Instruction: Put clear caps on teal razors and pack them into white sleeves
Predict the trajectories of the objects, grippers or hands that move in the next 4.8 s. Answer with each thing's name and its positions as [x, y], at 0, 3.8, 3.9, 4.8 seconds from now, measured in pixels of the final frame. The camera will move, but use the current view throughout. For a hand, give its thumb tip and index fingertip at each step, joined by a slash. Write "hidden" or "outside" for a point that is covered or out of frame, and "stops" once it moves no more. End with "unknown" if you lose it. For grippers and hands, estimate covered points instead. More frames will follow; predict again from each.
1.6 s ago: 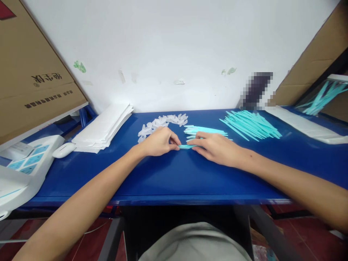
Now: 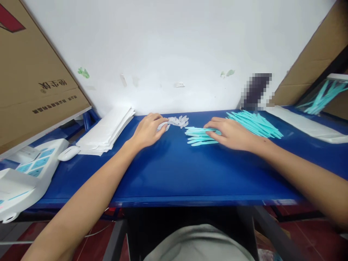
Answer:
left hand: [167, 125]/[169, 121] [176, 139]/[178, 139] stops
right hand: [208, 131]/[204, 131] [231, 128]/[238, 131] [233, 129]/[239, 132] [229, 119]/[230, 122]

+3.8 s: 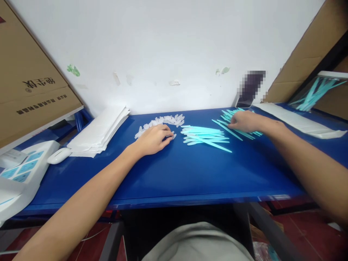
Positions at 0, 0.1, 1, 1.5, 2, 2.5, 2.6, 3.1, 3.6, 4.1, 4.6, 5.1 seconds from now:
white padded sleeve: [99, 128] [99, 128] [99, 128] [99, 128] [99, 128] [99, 128] [99, 128] [99, 128] [99, 130] [100, 129] [151, 93] [162, 105]
bunch of capped teal razors: [204, 136] [204, 136] [204, 136] [204, 136] [204, 136] [204, 136] [204, 136] [204, 136] [201, 134] [200, 131] [214, 106] [210, 109]
left hand: [172, 138]/[174, 138] [172, 138]/[174, 138] [172, 138]/[176, 138] [171, 138]/[176, 138] [172, 139]/[175, 140] [174, 141]/[175, 140] [174, 140]/[174, 139] [164, 131]/[165, 131] [125, 119]/[109, 112] [121, 122]/[103, 112] [164, 116]/[148, 86] [166, 122]/[161, 99]
right hand: [227, 126]/[234, 129] [229, 127]/[235, 130] [225, 117]/[226, 120] [219, 128]/[223, 130] [219, 129]/[226, 130] [229, 125]/[231, 123] [228, 124]/[233, 123] [214, 116]/[212, 115] [207, 143]/[194, 128] [202, 134]/[201, 133] [198, 114]/[205, 113] [199, 115]/[210, 119]

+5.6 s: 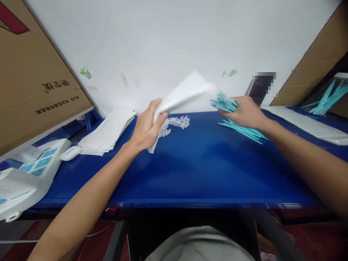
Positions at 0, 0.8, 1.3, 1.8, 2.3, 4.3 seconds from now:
white padded sleeve: [177, 100] [73, 147] [60, 163] [64, 173] [74, 157] [186, 137]
bunch of capped teal razors: [227, 104] [187, 141] [192, 155] [207, 154] [212, 152] hidden
left hand: [168, 112]/[168, 102] [111, 153]/[129, 128] [106, 164]/[122, 134] [133, 176]/[138, 138] [142, 159]/[142, 127] [172, 126]/[190, 111]
right hand: [218, 112]/[226, 113] [189, 147]/[194, 147] [196, 153]/[201, 154] [207, 160]/[215, 156] [216, 168]/[226, 158] [180, 99]/[181, 93]

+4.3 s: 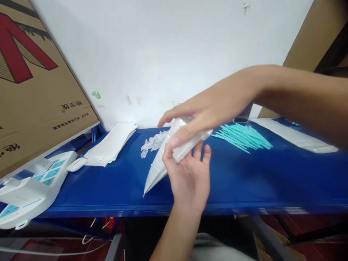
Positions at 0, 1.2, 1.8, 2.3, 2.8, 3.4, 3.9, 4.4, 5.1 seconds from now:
white padded sleeve: [173, 149] [293, 130] [291, 134] stops
small bunch of teal razors: hidden hidden hidden [234, 141] [197, 155] [197, 157] [197, 159] [199, 159] [202, 159]
left hand: [167, 139]/[182, 127] [205, 194]/[215, 192] [142, 133]/[141, 137] [147, 135]/[147, 138] [168, 136]/[167, 143] [187, 162]/[190, 149] [185, 165]/[191, 152] [192, 171]/[197, 164] [190, 169]/[195, 164]
right hand: [174, 118]/[176, 112] [297, 124]/[301, 121] [224, 126]/[228, 129] [228, 141]/[234, 143] [198, 156]/[200, 157] [202, 159]/[202, 159] [202, 163]/[198, 162] [201, 163]/[197, 162] [233, 134]/[239, 134]

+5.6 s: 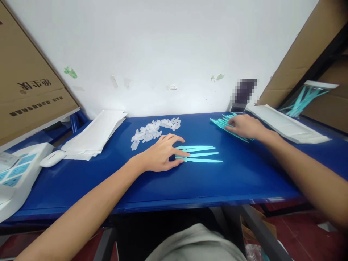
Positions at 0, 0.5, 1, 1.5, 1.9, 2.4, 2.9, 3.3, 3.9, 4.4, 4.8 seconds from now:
small bunch of teal razors: [224, 125] [196, 138] [195, 140] [196, 138] [196, 138] [197, 138] [196, 138] [195, 140] stops
left hand: [184, 161]/[190, 159] [183, 154]/[188, 145] [174, 143]/[180, 137] [180, 151]/[184, 142] [180, 153]/[187, 143] [178, 152]/[184, 144] [180, 155]/[188, 146] [188, 162]/[194, 156] [188, 161]/[195, 158] [187, 159]/[190, 149] [184, 150]/[183, 137]
right hand: [226, 128]/[230, 129] [200, 140]/[201, 140] [196, 140]/[196, 142] [201, 134]/[199, 135] [201, 134]/[199, 136] [201, 135]/[198, 134] [198, 135]/[197, 133] [199, 138]/[195, 140] [198, 142]/[191, 140] [201, 140]/[194, 140] [195, 148]/[187, 140]

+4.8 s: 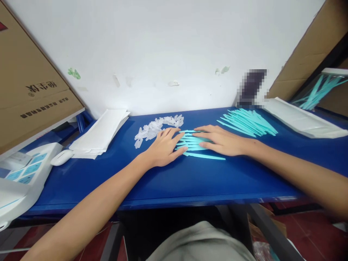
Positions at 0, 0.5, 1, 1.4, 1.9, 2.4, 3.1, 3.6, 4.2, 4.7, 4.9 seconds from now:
teal razor: hidden [230, 124] [218, 124] [191, 129] [195, 128] [192, 130] stops
left hand: [188, 148]/[187, 134] [187, 148]/[186, 134] [185, 146]/[184, 132] [190, 153]/[193, 149] [192, 155]/[192, 146] [193, 153]/[190, 140] [195, 146]/[189, 129] [156, 127]/[156, 129] [172, 139]/[174, 136] [165, 138]/[175, 135] [168, 137]/[174, 135]
right hand: [199, 145]/[190, 137] [225, 129]/[220, 126] [218, 128]/[214, 128] [193, 131]/[188, 129] [201, 127]/[197, 128] [200, 128]/[197, 130] [197, 133]/[193, 134] [197, 134]/[191, 131] [202, 130]/[197, 124] [200, 134]/[192, 130] [201, 133]/[195, 131]

